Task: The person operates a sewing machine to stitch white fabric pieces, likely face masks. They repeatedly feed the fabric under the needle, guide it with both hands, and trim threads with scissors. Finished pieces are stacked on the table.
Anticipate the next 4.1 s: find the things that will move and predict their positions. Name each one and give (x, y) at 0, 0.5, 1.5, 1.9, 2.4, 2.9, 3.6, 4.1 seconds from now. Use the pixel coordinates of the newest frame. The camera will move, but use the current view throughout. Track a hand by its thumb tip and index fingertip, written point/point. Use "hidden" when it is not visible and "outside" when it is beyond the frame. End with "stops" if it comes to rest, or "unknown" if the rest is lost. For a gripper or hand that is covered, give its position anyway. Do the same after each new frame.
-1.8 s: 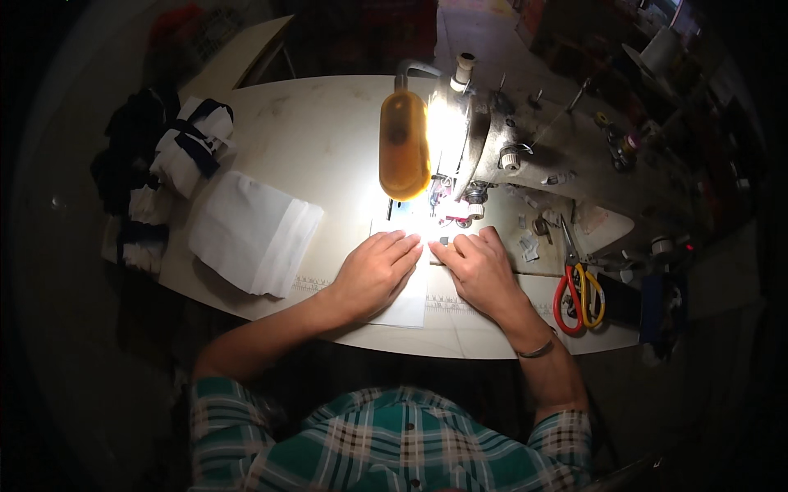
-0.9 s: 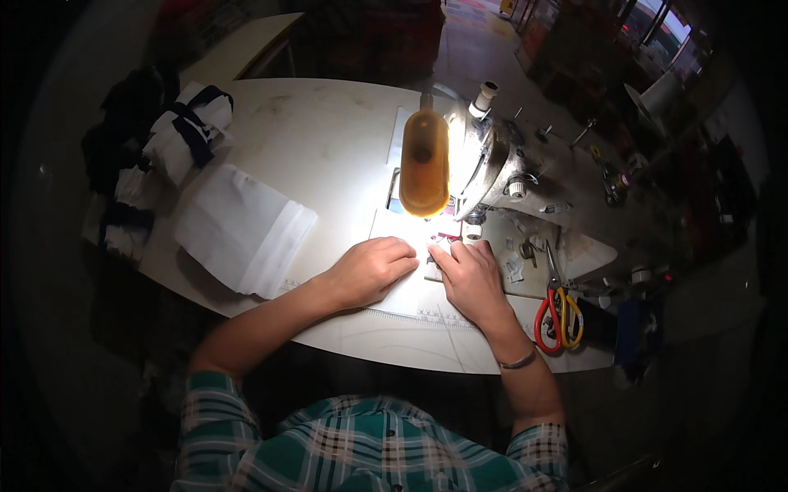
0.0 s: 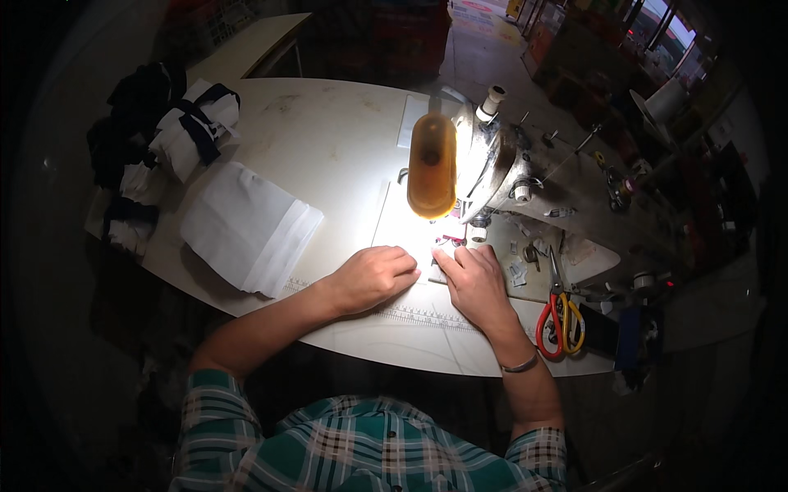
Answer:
white fabric piece: (403, 234) (404, 220) (405, 192) (410, 180) (410, 156) (406, 143) stops
white fabric piece: (243, 226) (243, 226) (243, 226) (243, 226) (243, 226) (249, 223) (256, 222) (384, 276)
left hand: (411, 280)/(413, 275) (410, 269)/(413, 261) (410, 240)/(414, 232) (412, 229)/(412, 225) (425, 195)/(430, 183) (216, 204)/(214, 193) (254, 212)/(241, 211) (357, 260)/(354, 245)

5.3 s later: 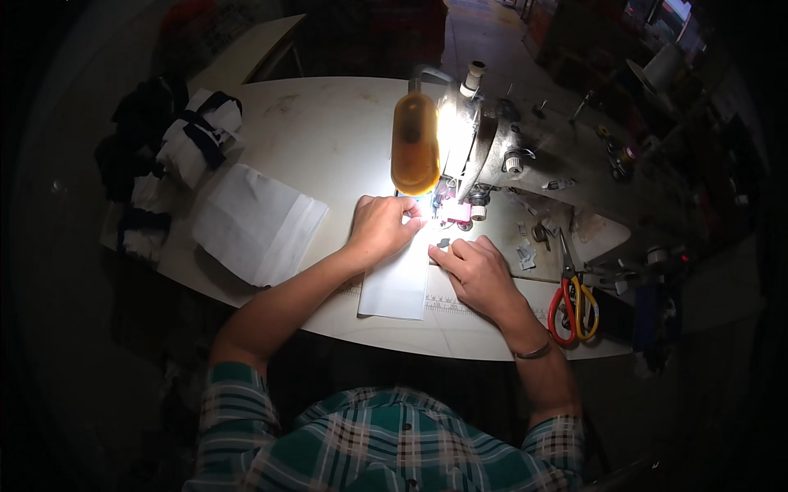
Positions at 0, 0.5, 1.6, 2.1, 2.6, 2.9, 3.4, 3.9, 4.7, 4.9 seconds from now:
white fabric piece: (396, 268) (398, 266) (410, 243) (405, 242) (407, 239) (408, 240) (406, 242) (409, 227) (410, 207) (410, 202)
left hand: (421, 222)/(411, 219) (419, 231)/(419, 221) (420, 241)/(426, 228) (412, 291)/(415, 280) (411, 290)/(415, 278) (410, 290)/(417, 279) (406, 294)/(414, 287) (409, 286)/(418, 276) (415, 258)/(423, 247) (415, 251)/(424, 240)
right hand: (444, 263)/(429, 252) (448, 258)/(431, 244) (459, 250)/(439, 233) (453, 266)/(439, 257) (440, 296)/(421, 292) (444, 298)/(423, 295) (452, 286)/(435, 279) (451, 275)/(433, 263) (451, 262)/(436, 246) (451, 258)/(437, 241)

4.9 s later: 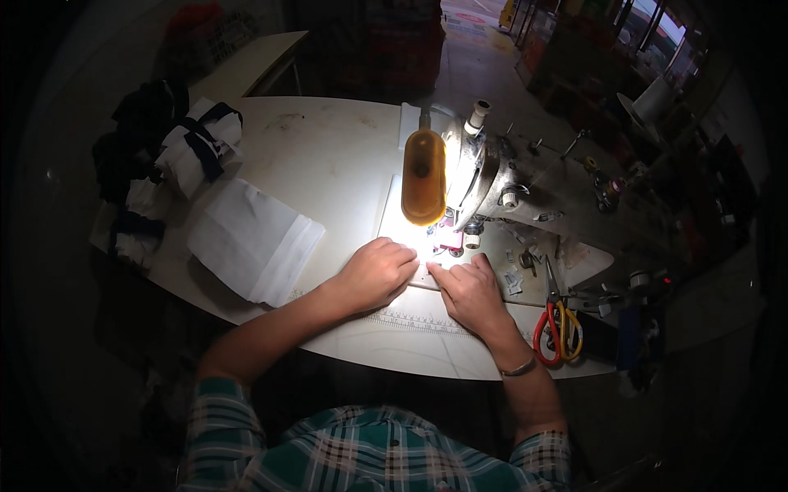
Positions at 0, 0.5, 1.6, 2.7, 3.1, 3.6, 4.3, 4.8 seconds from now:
white fabric piece: (405, 228) (402, 213) (405, 172) (398, 147) stops
white fabric piece: (249, 241) (249, 241) (249, 241) (256, 235) (302, 246) (383, 300) stops
left hand: (408, 274)/(417, 264) (405, 260)/(416, 246) (422, 215)/(429, 203) (249, 221)/(236, 211) (315, 246)/(310, 241) (389, 266)/(386, 243) (415, 260)/(406, 257) (409, 263)/(404, 256)
right hand: (442, 282)/(429, 266) (446, 277)/(430, 258) (450, 283)/(435, 267) (454, 282)/(438, 264) (451, 283)/(436, 266) (441, 288)/(428, 278) (436, 295)/(424, 287) (435, 290)/(422, 276)

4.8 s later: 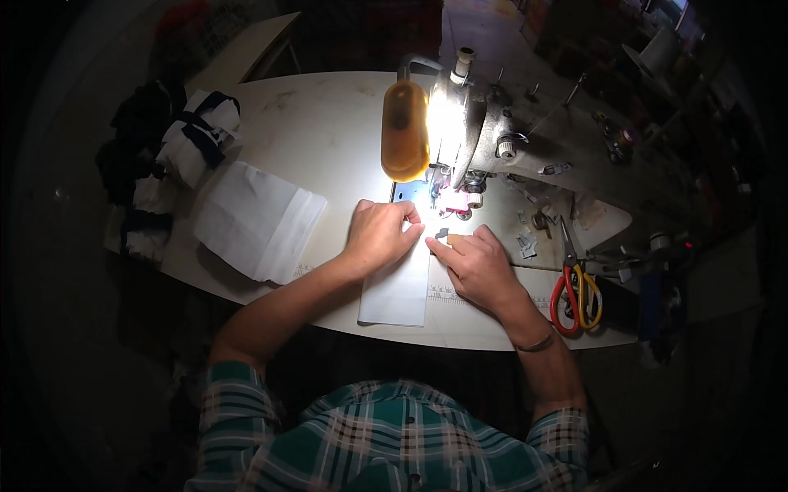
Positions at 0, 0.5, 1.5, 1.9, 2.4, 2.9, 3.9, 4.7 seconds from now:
white fabric piece: (395, 273) (405, 251) (408, 223) (404, 212) (404, 197) (404, 184) (408, 160) (412, 140)
left hand: (417, 230)/(412, 223) (418, 242)/(428, 225) (419, 263)/(421, 257) (415, 264)/(419, 255) (417, 247)/(424, 236) (418, 230)/(424, 218) (414, 201)/(423, 191) (406, 195)/(414, 175)
right hand: (446, 257)/(431, 242) (453, 245)/(439, 227) (455, 247)/(439, 229) (452, 248)/(435, 235) (449, 253)/(435, 240) (454, 242)/(438, 223) (603, 342)/(608, 303) (612, 312)/(619, 293)

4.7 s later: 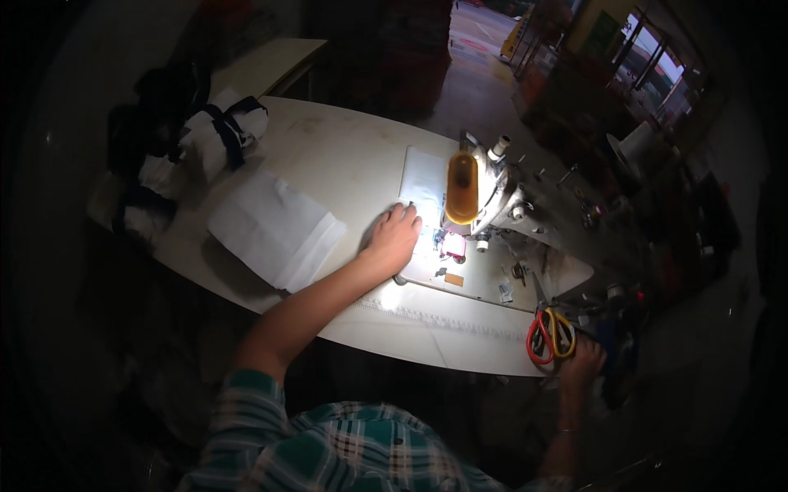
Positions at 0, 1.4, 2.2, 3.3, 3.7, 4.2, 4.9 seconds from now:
white fabric piece: (424, 191) hidden (415, 173) stops
red and yellow scissors: (548, 326) (548, 326) (572, 325) hidden hidden hidden hidden
black smartphone: (584, 343) (622, 345) hidden hidden hidden hidden hidden
left hand: (405, 237)/(415, 221) (440, 352)/(457, 343) (427, 408)/(430, 406) (203, 338)/(202, 331) (250, 375)/(255, 375) (233, 215)/(234, 202) (242, 226)/(242, 212)
right hand: (571, 354)/(578, 338) (617, 359)/(623, 343) (582, 340)/(586, 324) (420, 408)/(409, 390) (414, 357)/(421, 345) (386, 327)/(394, 317) (381, 345)/(387, 334)

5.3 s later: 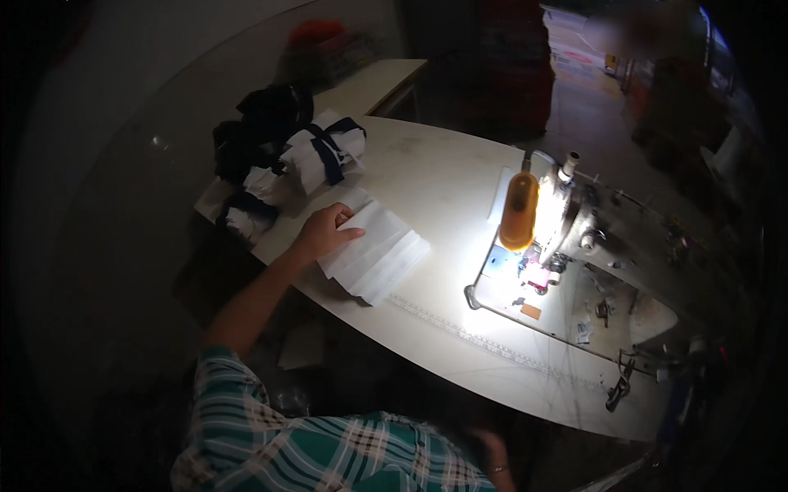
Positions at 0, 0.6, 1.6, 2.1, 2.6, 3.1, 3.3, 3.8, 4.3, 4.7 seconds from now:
white fabric piece: (368, 244) (469, 314) (471, 323) (471, 322) (482, 322) (491, 311) (488, 306) (490, 293) (490, 279) (492, 269)
left hand: (363, 230)/(356, 216) (462, 294)/(459, 271) (502, 285)/(495, 280) (501, 285)/(495, 281) (492, 314)/(509, 297) (497, 311)/(510, 298) (495, 321)/(505, 313) (491, 327)/(499, 322) (494, 320)/(502, 311) (498, 312)/(503, 303)
right hand: (440, 428)/(443, 419) (536, 349)/(531, 335) (520, 323)/(507, 309) (521, 319)/(510, 300) (528, 315)/(517, 298) (533, 313)/(521, 294) (532, 314)/(521, 293) (534, 314)/(521, 294) (528, 318)/(515, 305) (523, 318)/(515, 309)

